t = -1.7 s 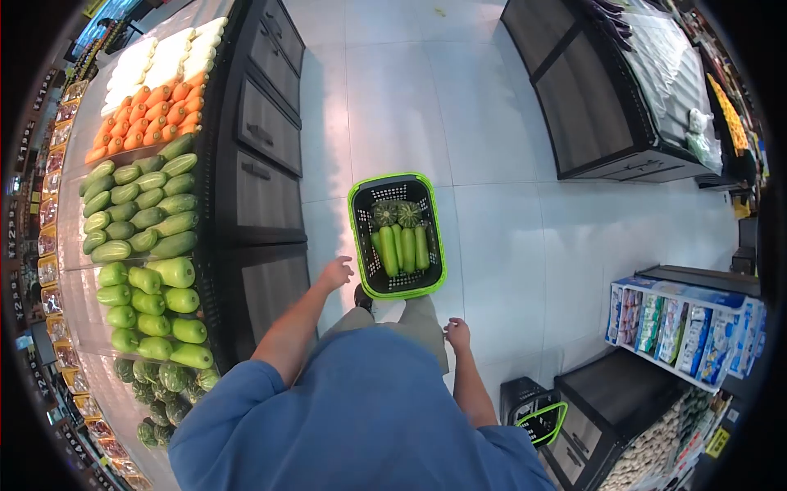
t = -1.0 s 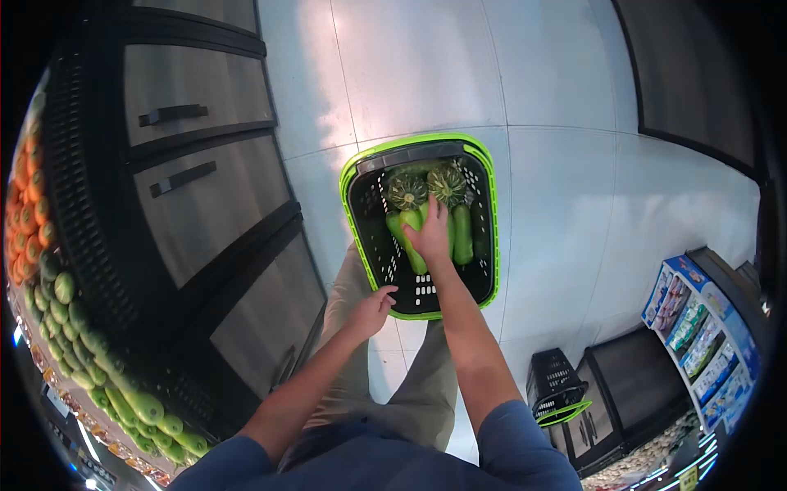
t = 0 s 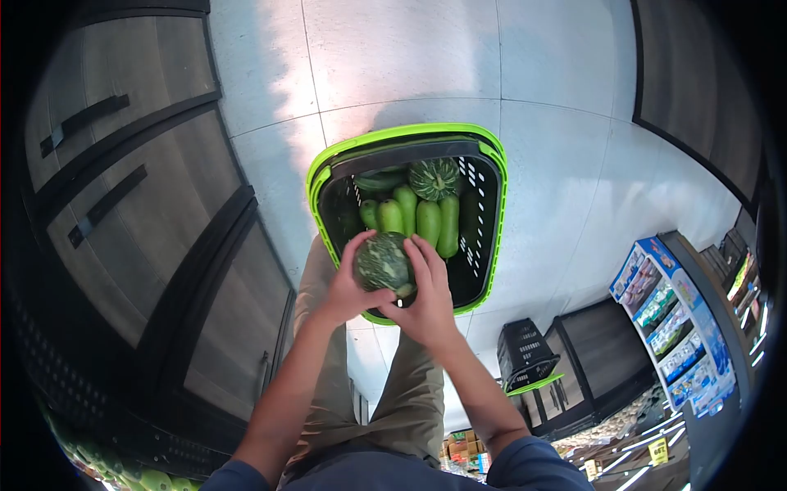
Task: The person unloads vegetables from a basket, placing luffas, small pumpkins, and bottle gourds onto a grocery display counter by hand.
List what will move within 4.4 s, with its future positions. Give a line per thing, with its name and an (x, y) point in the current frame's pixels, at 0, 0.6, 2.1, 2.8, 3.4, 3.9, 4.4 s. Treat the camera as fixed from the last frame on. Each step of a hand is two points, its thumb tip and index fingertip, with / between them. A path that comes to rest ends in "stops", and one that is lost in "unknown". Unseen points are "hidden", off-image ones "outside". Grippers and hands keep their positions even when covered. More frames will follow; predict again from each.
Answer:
dark green speckled pumpkin: (385, 263) (383, 263) (364, 308) outside outside outside outside
green pumpkin with pale stripes: (435, 177) (435, 175) (439, 247) outside outside outside outside
left hand: (396, 296)/(370, 230) (379, 273)/(372, 236) (335, 333)/(357, 286) outside outside outside outside
right hand: (383, 293)/(415, 239) (411, 184)/(463, 178) (482, 270)/(437, 232) outside outside outside outside

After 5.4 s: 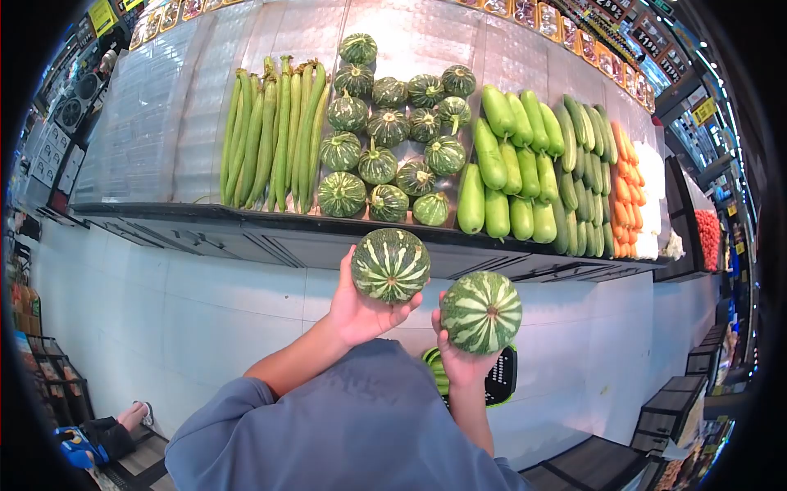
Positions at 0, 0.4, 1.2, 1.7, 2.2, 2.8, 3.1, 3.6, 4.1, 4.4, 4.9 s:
dark green speckled pumpkin: (390, 265) (376, 233) (433, 162) (410, 156) (396, 151) (382, 149) (392, 150) (399, 143) (387, 141) (378, 132) (383, 114)
green pumpkin with pale stripes: (481, 312) (466, 262) (505, 186) (491, 181) (476, 177) (470, 174) (470, 176) (464, 170) (472, 159) (467, 156) (435, 145)
left hand: (353, 246)/(412, 253) (342, 217)/(399, 221) (397, 157)/(429, 152) (365, 141)/(416, 134) (353, 133)/(394, 133) (355, 128)/(391, 115) (360, 123)/(394, 120) (367, 120)/(386, 122) (345, 128)/(404, 133) (341, 128)/(396, 126) (348, 113)/(389, 107)
right hand: (515, 319)/(468, 287) (495, 264)/(451, 238) (533, 178)/(477, 166) unknown

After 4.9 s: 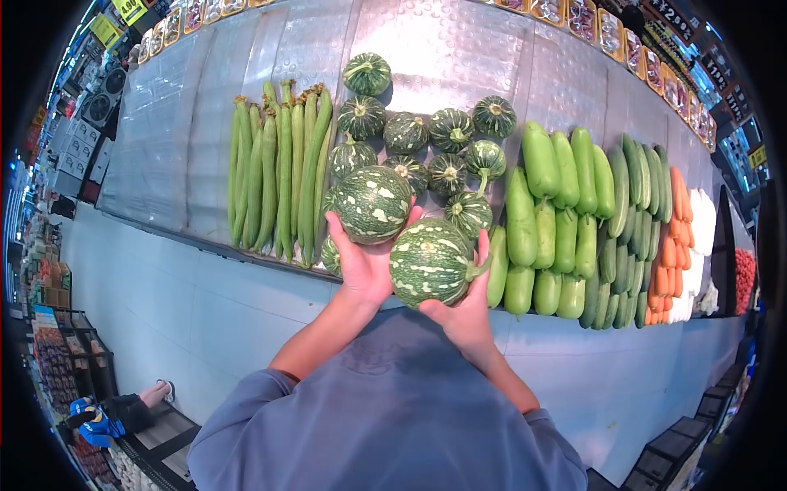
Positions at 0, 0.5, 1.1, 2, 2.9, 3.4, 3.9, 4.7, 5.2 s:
dark green speckled pumpkin: (371, 205) (345, 183) (344, 194) (352, 206) (272, 213) (289, 212) (294, 216) (390, 214) (422, 225)
green pumpkin with pale stripes: (432, 263) (408, 260) (407, 257) (398, 278) (416, 86) (413, 86) (414, 85) (419, 88) (419, 88)
left hand: (323, 212)/(384, 188) (300, 196)/(361, 166) (302, 211)/(364, 187) (313, 212)/(377, 213) (241, 222)/(282, 211) (257, 219)/(298, 211) (262, 222)/(303, 214) (345, 187)/(401, 213) (384, 195)/(425, 223)
right hand: (424, 305)/(481, 233) (411, 308)/(445, 230) (413, 308)/(433, 228) (397, 333)/(428, 232) (398, 106)/(438, 63) (399, 103)/(440, 57) (398, 107)/(439, 59) (403, 229)/(412, 180) (450, 222)/(442, 194)

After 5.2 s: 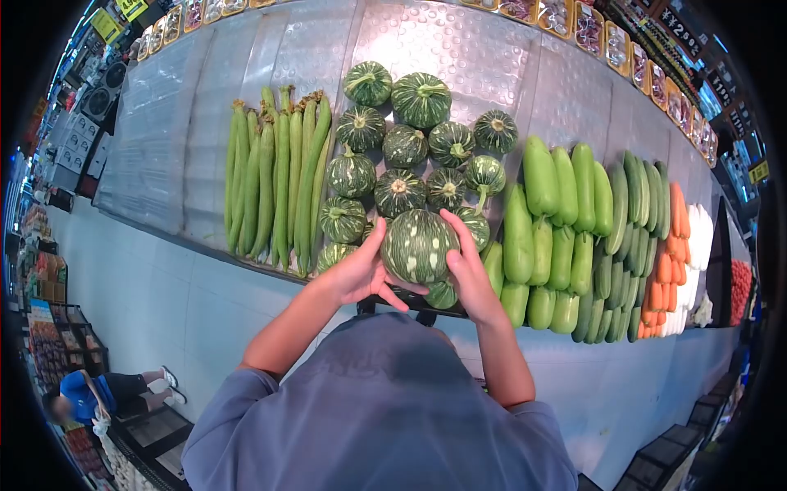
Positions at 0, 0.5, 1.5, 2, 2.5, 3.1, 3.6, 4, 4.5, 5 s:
dark green speckled pumpkin: (419, 248) (423, 250) (454, 286) (460, 287) (471, 293) (495, 240) (528, 244) (527, 273) (529, 161) (474, 84)
left hand: (382, 217)/(422, 244) (417, 286)/(406, 204) (407, 306)/(418, 275) (410, 297)/(417, 274) (420, 284)/(432, 281) (439, 161)/(450, 127) (509, 151)/(498, 100) (499, 154)/(507, 108) (452, 113)/(472, 86) (443, 104)/(431, 70)
right hand: (448, 248)/(440, 216) (412, 296)/(445, 209) (449, 310)/(477, 261) (453, 307)/(484, 265) (458, 314)/(496, 275) (477, 267)/(536, 217) (504, 266)/(565, 225) (504, 293)/(559, 261) (510, 184)/(562, 138) (469, 100)/(491, 57)

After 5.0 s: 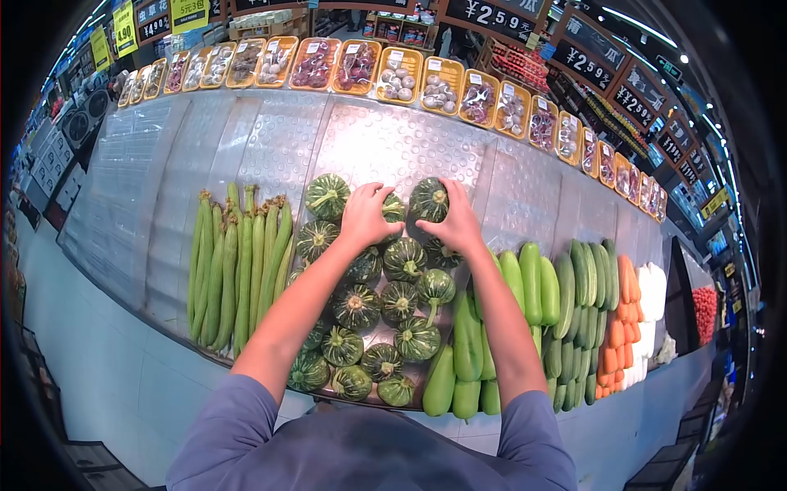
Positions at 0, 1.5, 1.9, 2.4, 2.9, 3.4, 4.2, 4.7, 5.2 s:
light green bottle gourd: hidden hidden (419, 475) (419, 475) (419, 475) (419, 475) (425, 473) (421, 476) (436, 482)
left hand: (399, 224)/(390, 188) (398, 374)/(409, 359) (387, 443)/(400, 444) (365, 427)/(368, 424) (405, 458)/(409, 451) (446, 474)/(449, 473) (430, 484)/(435, 483) (443, 481)/(447, 473) (446, 488)/(444, 483)
right hand: (424, 222)/(447, 178) (427, 414)/(428, 409) (399, 472)/(401, 466) outside outside outside (422, 474)/(423, 485) (424, 478)/(426, 481) (424, 489)/outside

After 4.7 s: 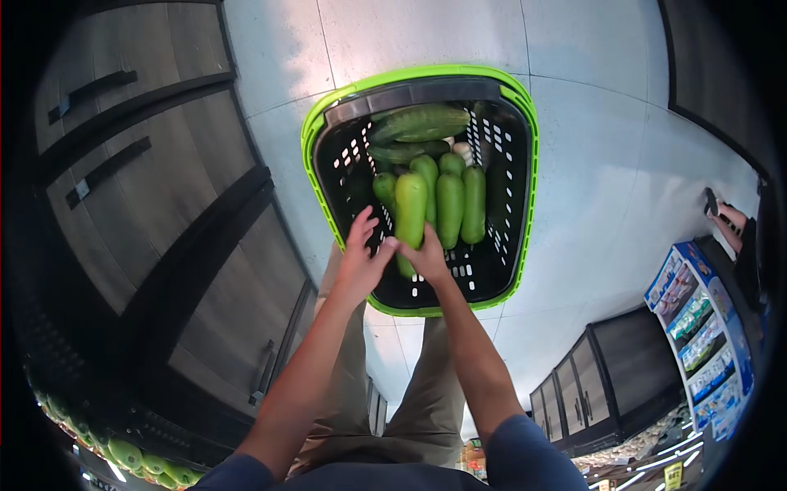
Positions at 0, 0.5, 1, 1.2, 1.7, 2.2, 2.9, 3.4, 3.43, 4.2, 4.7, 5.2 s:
light green bottle gourd: (409, 221) (398, 246) (387, 242) (384, 239) (397, 239) (406, 249) (397, 262) (390, 271) (389, 272) (337, 307) hidden hidden
light green bottle gourd: (449, 210) (450, 204) (448, 200) (447, 221) (438, 250) (367, 275) (359, 285) (353, 293) (353, 292) (335, 372) outside outside
light green bottle gourd: (472, 205) (472, 205) (472, 205) (472, 205) (472, 205) (472, 205) (472, 198) (470, 198) (470, 198) (373, 463) hidden outside
left hand: (388, 243)/(369, 213) (408, 242)/(403, 221) (367, 218)/(394, 219) (363, 215)/(388, 216) (363, 215)/(398, 211) (367, 242)/(391, 240) unknown
right hand: (403, 242)/(420, 218) (443, 222)/(465, 215) (439, 224)/(469, 202) (442, 238)/(463, 208) (436, 278)/(441, 236) (414, 289)/(439, 256) (456, 224)/(486, 208) (455, 226)/(486, 208) (455, 227)/(486, 208) outside unknown

